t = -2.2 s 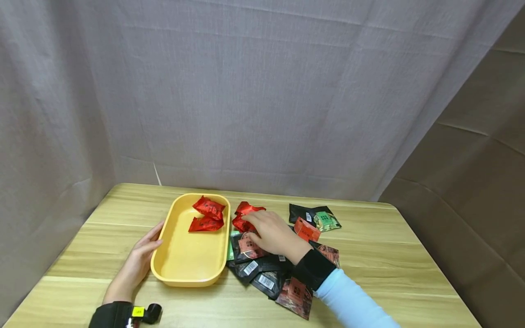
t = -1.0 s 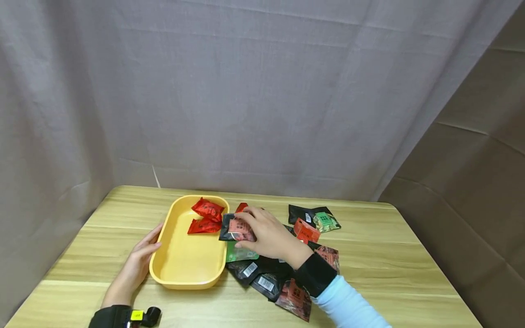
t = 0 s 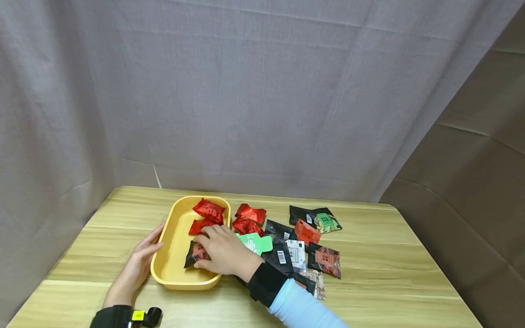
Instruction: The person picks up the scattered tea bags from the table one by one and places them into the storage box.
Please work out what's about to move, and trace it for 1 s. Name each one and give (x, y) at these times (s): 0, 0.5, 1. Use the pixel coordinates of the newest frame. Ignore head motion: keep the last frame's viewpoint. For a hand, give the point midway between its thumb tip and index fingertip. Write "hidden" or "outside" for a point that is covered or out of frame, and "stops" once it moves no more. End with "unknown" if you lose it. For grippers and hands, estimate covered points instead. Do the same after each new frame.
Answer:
right hand: (204, 251) (206, 249) (222, 242)

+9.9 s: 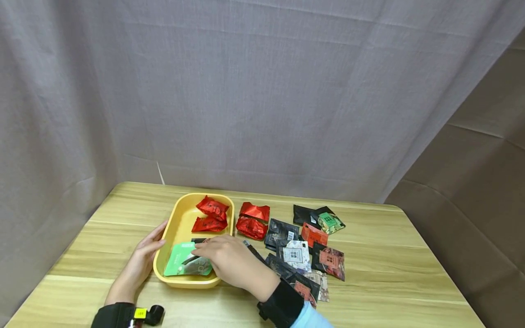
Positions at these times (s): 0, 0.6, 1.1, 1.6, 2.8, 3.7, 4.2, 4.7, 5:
black and pink tea sachet: (328, 260) (328, 260) (328, 260) (328, 260) (327, 259) (327, 259) (319, 241) (273, 230) (240, 230)
right hand: (210, 252) (207, 260) (224, 255) (265, 244) (335, 257) (338, 260) (330, 242) (282, 232) (250, 233)

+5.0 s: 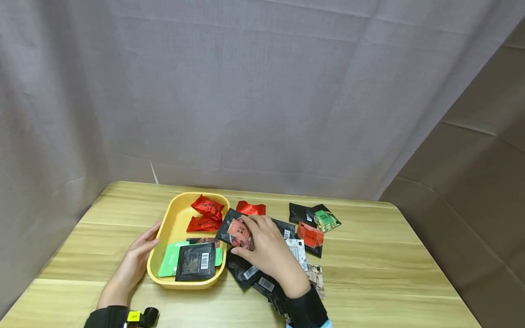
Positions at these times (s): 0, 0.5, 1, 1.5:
black and pink tea sachet: (236, 231) (195, 253) (195, 260) (196, 260)
right hand: (246, 233) (204, 256) (203, 257) (216, 240)

